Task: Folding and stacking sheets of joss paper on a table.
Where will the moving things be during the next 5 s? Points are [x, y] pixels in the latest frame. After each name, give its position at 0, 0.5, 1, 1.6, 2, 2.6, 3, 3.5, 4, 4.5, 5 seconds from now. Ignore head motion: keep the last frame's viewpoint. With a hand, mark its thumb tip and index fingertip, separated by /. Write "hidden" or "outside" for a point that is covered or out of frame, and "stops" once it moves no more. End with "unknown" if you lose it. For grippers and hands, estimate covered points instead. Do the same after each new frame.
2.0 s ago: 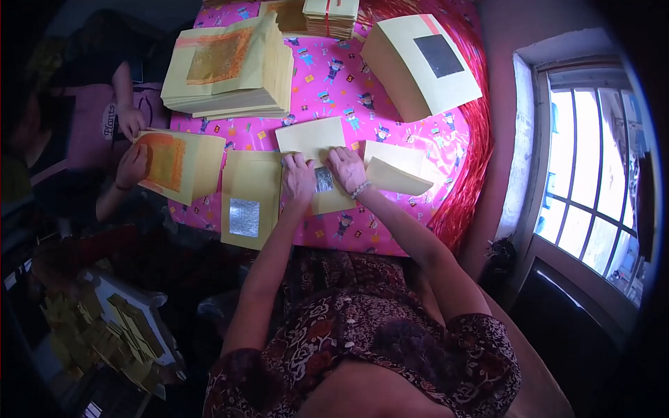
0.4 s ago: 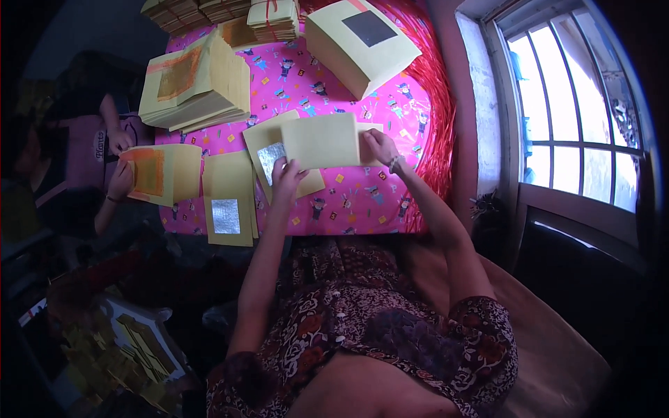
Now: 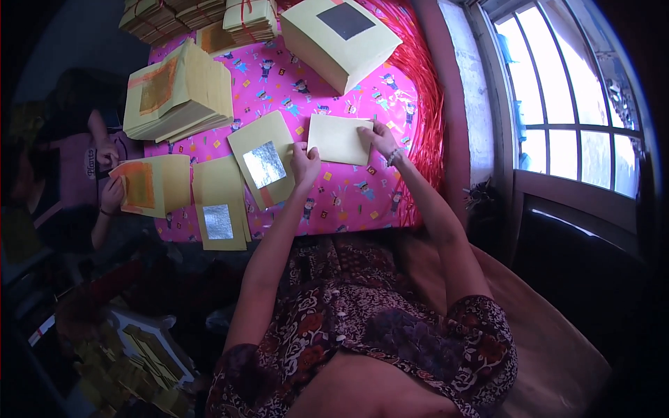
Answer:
yellow joss paper with silver foil square: [263, 159] [263, 159] [263, 159] [263, 159] [257, 165] [256, 165] [253, 163] [246, 152] [247, 139] stops
left hand: [315, 147]/[306, 145] [322, 155]/[310, 148] [320, 154]/[305, 137] [274, 197]/[269, 185] [277, 206]/[269, 190] [272, 203]/[268, 198] [268, 195]/[265, 192] [255, 172]/[246, 167] [248, 153]/[243, 165] [249, 152]/[245, 162] [250, 151]/[242, 157]
right hand: [366, 123]/[361, 124] [359, 129]/[367, 119] [364, 126]/[380, 119] [314, 185]/[310, 172] [311, 190]/[308, 181] [305, 184]/[309, 178] [302, 184]/[303, 174] [293, 157]/[296, 148] [282, 133]/[299, 131] [282, 130]/[299, 127] [284, 130]/[297, 124]

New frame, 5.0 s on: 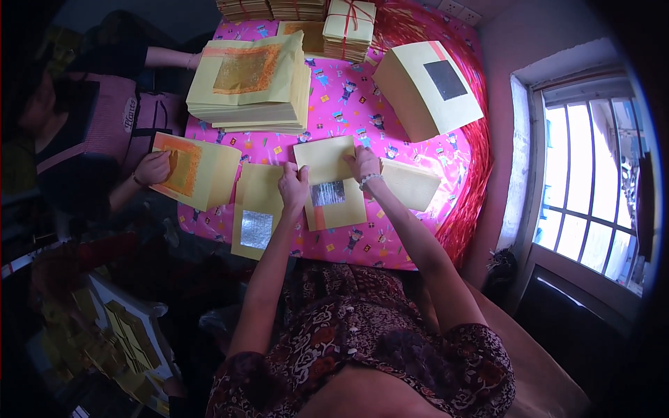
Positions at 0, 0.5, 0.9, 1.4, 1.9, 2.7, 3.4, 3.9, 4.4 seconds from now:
yellow joss paper with silver foil square: [324, 160] [324, 156] [323, 156] [325, 155] [324, 158] [319, 160] [395, 180] [398, 182] [399, 183]
left hand: [306, 167]/[296, 170] [320, 171]/[310, 165] [326, 176]/[315, 165] [327, 176]/[316, 165] [316, 183]/[309, 181] [295, 171]/[291, 166] [370, 176]/[366, 165] [373, 180]/[366, 171] [373, 181]/[374, 173]
right hand: [344, 156]/[357, 153] [342, 155]/[356, 150] [342, 155]/[356, 148] [335, 178]/[342, 170] [334, 181]/[342, 172] [342, 191]/[347, 181] [422, 180]/[410, 183] [417, 182]/[418, 181] [415, 185]/[426, 176]

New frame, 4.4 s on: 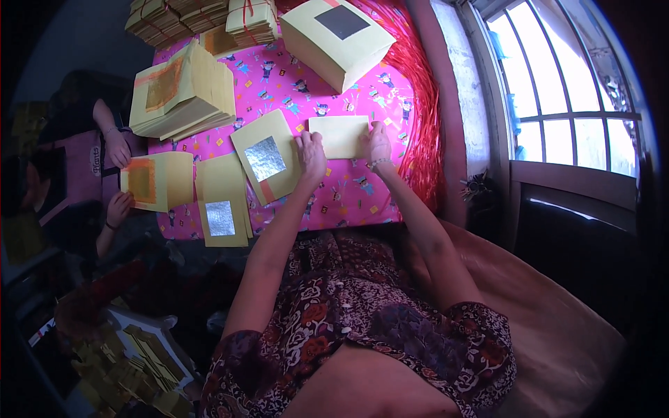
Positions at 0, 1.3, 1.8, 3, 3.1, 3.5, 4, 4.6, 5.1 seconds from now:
yellow joss paper with silver foil square: [266, 156] [267, 155] [266, 155] [264, 151] [263, 150] [257, 140] [261, 137] stops
left hand: [318, 144]/[316, 135] [277, 202]/[272, 186] [273, 201]/[269, 191] [266, 189]/[263, 188] [267, 189]/[262, 185] [258, 165]/[253, 161] [255, 150]/[248, 158] [255, 148]/[249, 156] [268, 147]/[258, 145]
right hand: [365, 136]/[373, 124] [311, 184]/[311, 178] [304, 177]/[309, 171] [306, 172]/[307, 166] [307, 168]/[304, 163] [291, 144]/[296, 134] [287, 132]/[298, 126] stops

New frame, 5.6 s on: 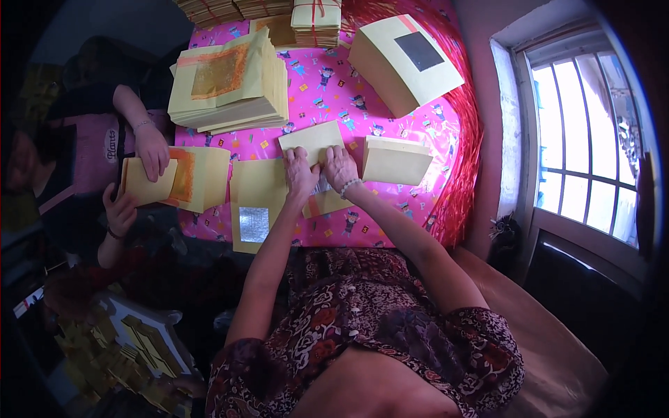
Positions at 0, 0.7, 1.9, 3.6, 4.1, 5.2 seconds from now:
yellow joss paper with silver foil square: [311, 141] [310, 143] [374, 155] [389, 159] [397, 158] [397, 158]
yellow joss paper with silver foil square: [322, 184] [322, 184] [322, 184] [322, 184] [322, 184] [317, 169]
left hand: [317, 165]/[304, 154] [308, 170]/[303, 169] [345, 163]/[345, 153] [365, 165]/[363, 157] [322, 202]/[319, 192] [314, 206]/[309, 204]
right hand: [327, 161]/[331, 155] [326, 163]/[330, 155] [413, 157]/[405, 155] [408, 158]/[417, 156] [377, 184]/[379, 175] [344, 197]/[347, 191]

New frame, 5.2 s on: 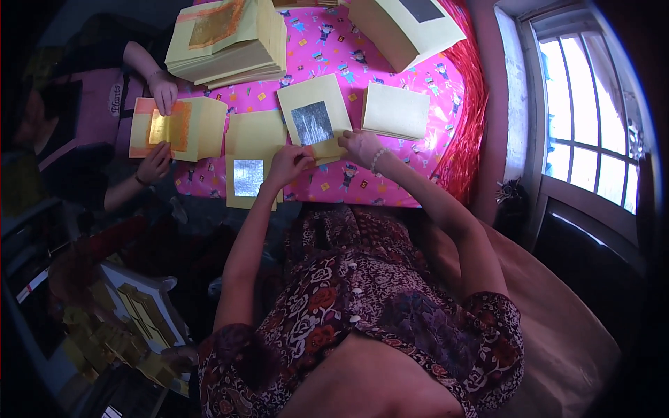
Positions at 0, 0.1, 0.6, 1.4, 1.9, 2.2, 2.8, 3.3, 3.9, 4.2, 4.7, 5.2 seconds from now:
yellow joss paper with silver foil square: [315, 117] [315, 116] [304, 100] [310, 98] [311, 99] [311, 98] [310, 93] [310, 91] [312, 95] [309, 98] [387, 107] [397, 113]
left hand: [312, 160]/[308, 158] [311, 157]/[305, 156] [291, 124]/[287, 125] [294, 114]/[286, 124] [296, 114]/[286, 121] [308, 112]/[299, 112] [314, 121]/[302, 114] [311, 123]/[303, 122] [290, 116]/[277, 121] [281, 114]/[279, 111] [350, 118]/[348, 108] [362, 117]/[357, 109]
right hand: [344, 152]/[347, 146] [346, 149]/[345, 144] [332, 113]/[336, 101] [336, 103]/[349, 99] [334, 104]/[348, 96] [334, 104]/[348, 96] [323, 117]/[328, 112] [322, 122]/[328, 117] [325, 121]/[324, 115] [323, 120]/[321, 112] [410, 119]/[410, 119] [414, 124]/[418, 127]

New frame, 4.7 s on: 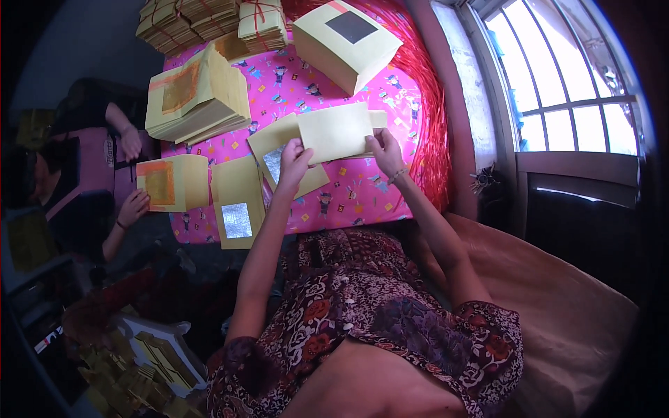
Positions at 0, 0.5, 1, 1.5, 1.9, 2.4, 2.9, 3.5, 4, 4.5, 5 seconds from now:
yellow joss paper with silver foil square: [336, 132] [353, 134] stops
yellow joss paper with silver foil square: [280, 157] [280, 157] [280, 157] [280, 157] [280, 157] [280, 159] [279, 157] [278, 156] [267, 146] [272, 138] [271, 137]
left hand: [312, 149]/[309, 141] [328, 145]/[323, 138] [330, 147]/[323, 141] [322, 137]/[313, 135] [297, 198]/[287, 182] [291, 204]/[285, 192] [289, 199]/[285, 195] [288, 200]/[284, 192] [266, 167]/[262, 166] [267, 155]/[261, 161] [266, 155]/[258, 155]
right hand: [368, 136]/[369, 136] [377, 140]/[383, 141] [376, 142]/[384, 140] [383, 131]/[394, 129] [330, 179]/[329, 172] [326, 184]/[324, 179] [321, 181]/[326, 176] [319, 176]/[322, 172] [302, 158]/[308, 144] [299, 139]/[311, 135] [298, 137]/[312, 133]

